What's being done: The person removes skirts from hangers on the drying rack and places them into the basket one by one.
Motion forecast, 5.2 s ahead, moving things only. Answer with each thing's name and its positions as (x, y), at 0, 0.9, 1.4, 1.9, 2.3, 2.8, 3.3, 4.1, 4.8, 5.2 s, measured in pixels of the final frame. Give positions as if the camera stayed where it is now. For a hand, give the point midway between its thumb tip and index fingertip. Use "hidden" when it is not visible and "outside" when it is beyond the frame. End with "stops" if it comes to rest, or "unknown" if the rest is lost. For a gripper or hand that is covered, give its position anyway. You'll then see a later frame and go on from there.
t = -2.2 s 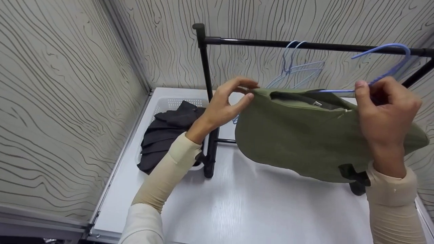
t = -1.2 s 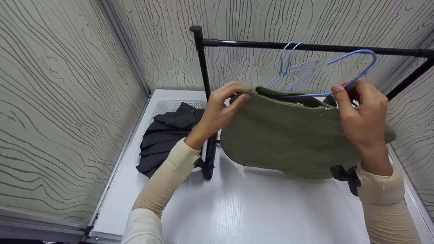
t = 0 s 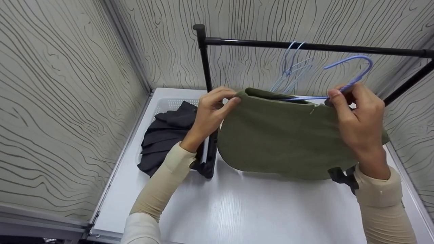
olive green skirt: (292, 136) (288, 136) (285, 134) (278, 138) (274, 136) (267, 135) (262, 135) (258, 135) (254, 137) (241, 138)
blue wire hanger: (323, 98) (326, 98) (332, 97) (335, 92) (334, 91) (323, 90) (320, 88) (327, 82) (333, 81) (327, 90)
left hand: (244, 105) (241, 105) (238, 105) (230, 103) (229, 99) (231, 99) (234, 101) (236, 100) (239, 100) (236, 98)
right hand: (337, 97) (341, 98) (346, 98) (354, 97) (350, 97) (339, 95) (335, 94) (343, 89) (352, 88) (350, 90)

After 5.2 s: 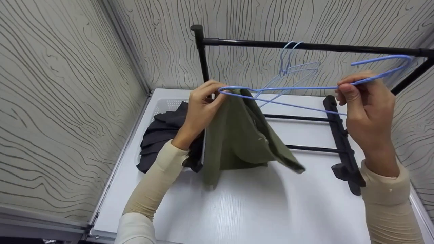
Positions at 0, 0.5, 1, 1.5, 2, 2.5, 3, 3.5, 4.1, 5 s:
olive green skirt: (240, 137) (227, 141) (224, 138) (217, 132) (212, 126) (203, 117) (192, 106) (183, 99) (166, 94) (149, 90)
blue wire hanger: (324, 89) (329, 93) (328, 96) (329, 100) (335, 101) (339, 103) (347, 104) (353, 105) (358, 105) (354, 102)
left hand: (234, 97) (227, 94) (219, 88) (209, 81) (197, 71) (179, 56) (166, 48) (150, 40) (130, 34) (100, 30)
right hand: (346, 89) (348, 94) (345, 99) (345, 102) (351, 104) (357, 106) (365, 107) (374, 107) (383, 108) (374, 107)

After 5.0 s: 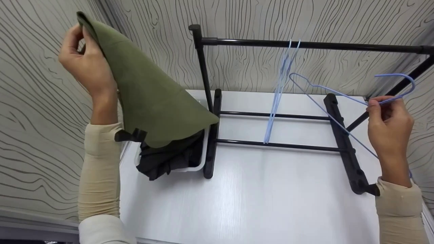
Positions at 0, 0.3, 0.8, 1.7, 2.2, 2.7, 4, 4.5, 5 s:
olive green skirt: (149, 92) (143, 90) (134, 85) (165, 99) (170, 102) (174, 106) (190, 116) (189, 120) (190, 122)
blue wire hanger: (357, 101) (355, 101) (353, 100) (345, 89) (345, 86) (345, 85) (342, 86) stops
left hand: (97, 32) (87, 31) (77, 27) (142, 49) (155, 60) (165, 71) (188, 102) (184, 111) (184, 119)
right hand: (377, 106) (375, 106) (368, 106) (359, 95) (357, 90) (356, 89) (352, 84) (350, 86) (351, 88)

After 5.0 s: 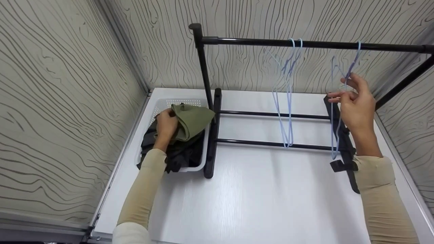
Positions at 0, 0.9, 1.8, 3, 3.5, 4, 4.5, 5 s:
blue wire hanger: (342, 87) (336, 88) (332, 88) stops
left hand: (184, 119) (184, 130) (183, 121) (184, 105) (188, 97) (191, 86) (192, 83) (192, 86)
right hand: (353, 88) (347, 91) (345, 95) (348, 97) (357, 98) (370, 91) (374, 89) (371, 93)

